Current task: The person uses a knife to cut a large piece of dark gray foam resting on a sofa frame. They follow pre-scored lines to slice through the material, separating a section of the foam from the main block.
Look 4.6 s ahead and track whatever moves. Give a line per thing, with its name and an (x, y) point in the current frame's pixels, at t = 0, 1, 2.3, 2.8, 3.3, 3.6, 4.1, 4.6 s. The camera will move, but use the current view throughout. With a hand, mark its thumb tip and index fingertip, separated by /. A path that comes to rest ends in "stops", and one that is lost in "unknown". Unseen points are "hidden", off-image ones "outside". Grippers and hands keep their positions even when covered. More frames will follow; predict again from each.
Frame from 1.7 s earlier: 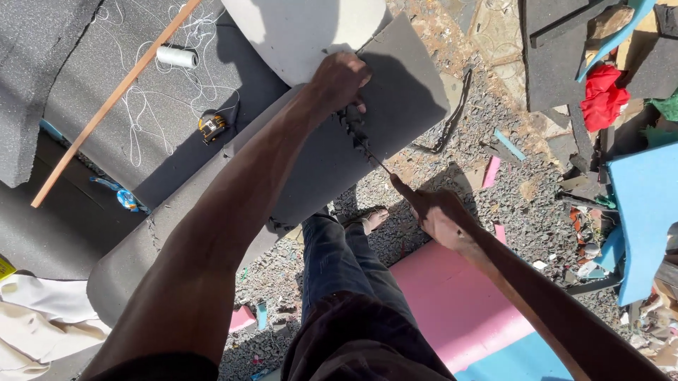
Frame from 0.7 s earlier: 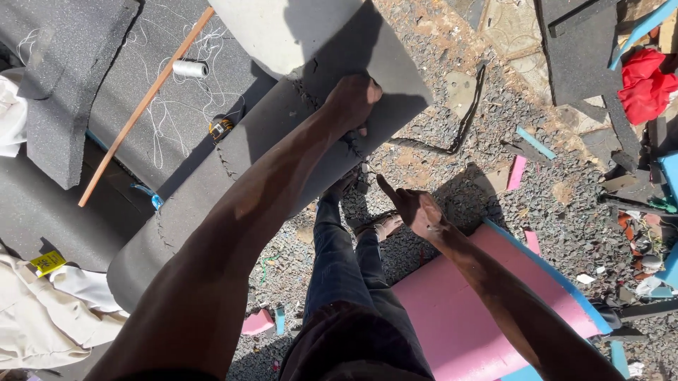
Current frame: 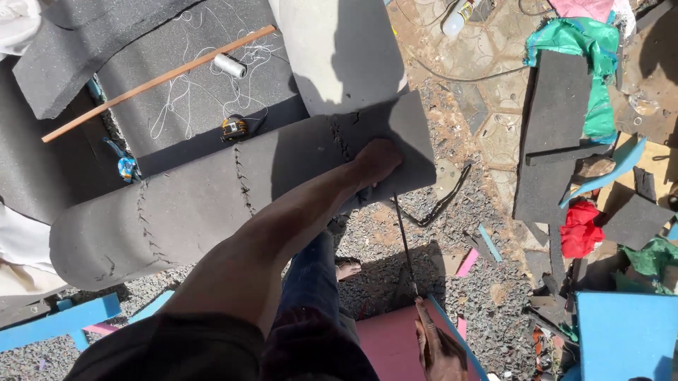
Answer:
long thin metal knife blade: (405, 243) (290, 101) (316, 118) (321, 124) (322, 125) (321, 125) (326, 130) (309, 115)
left hand: (404, 155)/(399, 164) (292, 124)/(294, 119) (307, 115)/(315, 120) (313, 121)/(319, 124) (326, 130)/(329, 133) (331, 134)/(333, 136) (338, 138)/(338, 140) (333, 142)/(335, 133)
right hand: (413, 325)/(416, 304) (306, 115)/(312, 103) (323, 119)/(327, 123) (327, 122)/(332, 125) (326, 126)/(331, 129) (322, 125)/(328, 129) (330, 128)/(336, 131) (318, 115)/(323, 116)

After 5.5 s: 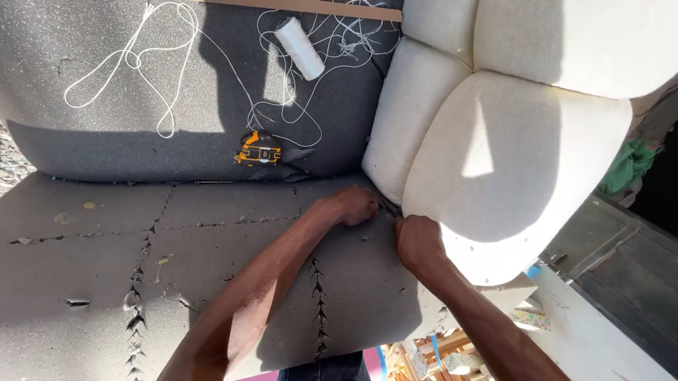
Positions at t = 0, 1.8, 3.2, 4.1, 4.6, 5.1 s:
long thin metal knife blade: (391, 208) outside outside outside outside outside
left hand: (380, 202)/(369, 214) (450, 352)/(452, 329) (205, 337)/(169, 310) outside outside outside
right hand: (405, 232)/(403, 232) outside outside outside outside outside

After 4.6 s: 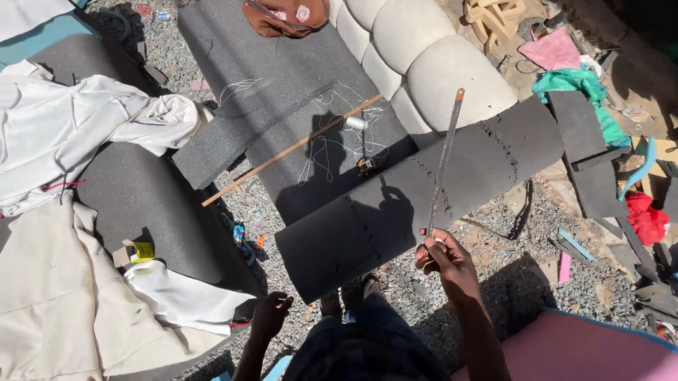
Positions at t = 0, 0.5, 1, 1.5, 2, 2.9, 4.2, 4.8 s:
long thin metal knife blade: (444, 162) (382, 140) (339, 162) (322, 170) (326, 177) (337, 182) (360, 205) (378, 219)
left hand: (295, 301)/(288, 300) (296, 257)/(294, 260) (279, 212)/(281, 215) (332, 215)/(332, 219) (337, 220)/(341, 223) (333, 220)/(336, 225) (335, 213)/(339, 218) (336, 212)/(341, 217)
right hand: (431, 242)/(423, 237) (409, 209)/(402, 202) (369, 190)/(366, 193) (337, 173)/(339, 173) (335, 173)/(336, 175) (348, 177)/(347, 183) (347, 204)/(356, 203) (356, 213)/(362, 210)

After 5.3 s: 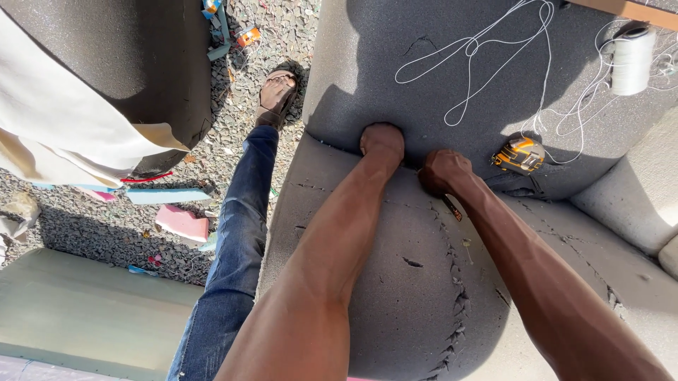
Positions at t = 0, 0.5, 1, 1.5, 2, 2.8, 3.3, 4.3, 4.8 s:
long thin metal knife blade: (447, 202) (464, 226) (451, 204) (447, 195) (427, 182) (421, 168) (418, 169) (413, 174) (435, 213)
left hand: (393, 147)/(387, 154) (396, 133)/(394, 144) (397, 134)/(398, 145) (398, 138)/(399, 148) (397, 139)/(399, 151) (396, 139)/(396, 151) (395, 140)/(394, 153) (428, 321)/(417, 283) (435, 325)/(422, 281)
right hand: (416, 172)/(431, 161) (431, 199)/(442, 201) (422, 165)/(432, 164) (419, 155)/(431, 163) (426, 195)/(436, 178) (418, 177)/(435, 179) (420, 170)/(435, 171) (425, 189)/(436, 187) (441, 211)/(440, 219)

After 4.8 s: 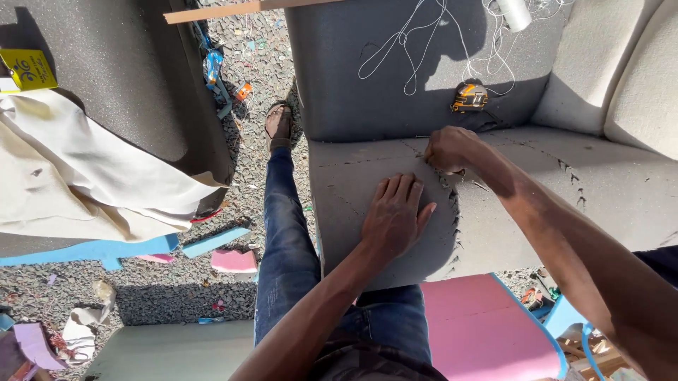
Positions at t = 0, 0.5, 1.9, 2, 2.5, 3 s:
long thin metal knife blade: (425, 158) (443, 169) (464, 243) (466, 264) (457, 268) (454, 288)
left hand: (435, 203)/(420, 185) (440, 211)/(433, 186) (443, 228)/(440, 205) (441, 230)/(440, 208) (443, 227)/(447, 202) (470, 247)/(457, 237)
right hand: (428, 154)/(430, 161) (459, 177)/(457, 183) (471, 254)/(472, 264) (471, 263)/(482, 281) (462, 306)/(462, 276) (453, 325)/(458, 303)

